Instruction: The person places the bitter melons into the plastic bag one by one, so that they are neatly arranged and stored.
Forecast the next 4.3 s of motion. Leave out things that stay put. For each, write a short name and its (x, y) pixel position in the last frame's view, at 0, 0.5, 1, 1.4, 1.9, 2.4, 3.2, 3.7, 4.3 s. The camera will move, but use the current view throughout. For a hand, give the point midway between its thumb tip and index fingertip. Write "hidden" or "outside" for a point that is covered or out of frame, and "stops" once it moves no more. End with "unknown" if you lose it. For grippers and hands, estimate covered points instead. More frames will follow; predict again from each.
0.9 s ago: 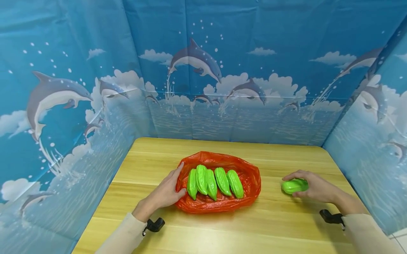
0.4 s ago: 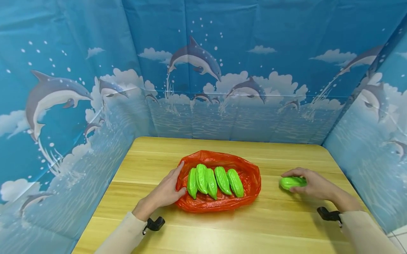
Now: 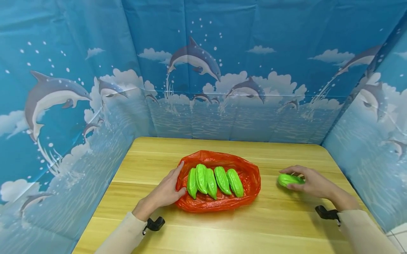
green bitter melon: (291, 181) (289, 182) (284, 181) (280, 179) (274, 177) (260, 173) (241, 173) (233, 173) (225, 175)
right hand: (289, 180) (286, 175) (282, 171) (278, 168) (272, 165) (259, 161) (240, 160) (232, 160) (225, 161)

